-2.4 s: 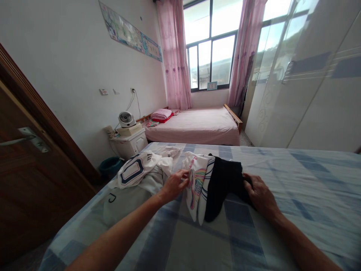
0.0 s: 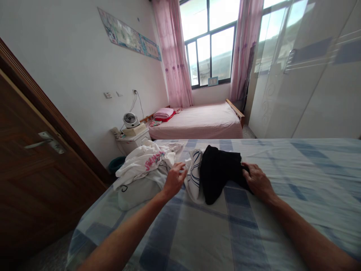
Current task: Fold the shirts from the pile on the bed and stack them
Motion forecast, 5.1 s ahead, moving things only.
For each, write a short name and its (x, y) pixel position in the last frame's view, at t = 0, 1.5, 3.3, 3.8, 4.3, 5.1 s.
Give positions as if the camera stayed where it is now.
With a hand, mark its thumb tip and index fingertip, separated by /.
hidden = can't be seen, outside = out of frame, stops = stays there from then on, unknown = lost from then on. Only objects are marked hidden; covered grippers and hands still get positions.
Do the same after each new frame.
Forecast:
white shirt with dark stripes: (194, 175) (144, 142) hidden hidden (142, 154) (142, 154)
black polo shirt with white collar: (220, 171) (220, 171) (188, 144) (203, 197) (132, 123) (141, 152)
left hand: (187, 171)/(189, 168) (108, 83)/(109, 86) (175, 116)/(171, 119) (188, 133)/(185, 138) (112, 130)/(108, 129) (209, 170)/(206, 163)

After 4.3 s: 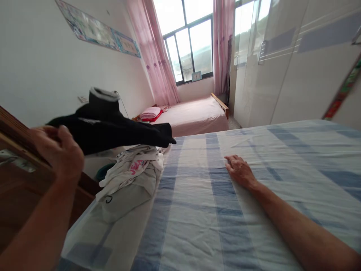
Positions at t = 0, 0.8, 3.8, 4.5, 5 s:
black polo shirt with white collar: (104, 128) (123, 158) hidden (209, 164) (223, 176)
left hand: (78, 140)/(75, 139) (196, 165)/(193, 159) unknown
right hand: (227, 164)/(224, 158) (230, 157)/(228, 150) (244, 154)/(244, 151) (257, 146)/(254, 145) (270, 145)/(268, 146)

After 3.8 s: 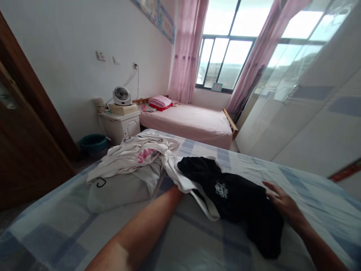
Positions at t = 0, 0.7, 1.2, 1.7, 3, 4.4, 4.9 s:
black polo shirt with white collar: hidden (236, 190) (247, 208) (292, 234) (235, 220) (220, 181) (226, 180)
right hand: (265, 189)/(261, 184) (286, 188)/(280, 184) (300, 192)/(295, 192) (346, 169)/(345, 175) (284, 246)/(271, 225) (289, 203)/(288, 203) (289, 191)/(288, 189)

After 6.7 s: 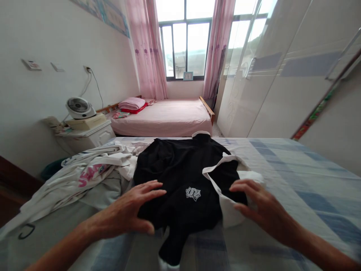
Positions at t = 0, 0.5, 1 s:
black polo shirt with white collar: (183, 181) (192, 164) (198, 221)
left hand: (151, 222)/(165, 192) (142, 165)/(156, 155) (158, 208)/(163, 197)
right hand: (237, 202)/(230, 190) (276, 156)/(263, 146) (301, 207)/(287, 196)

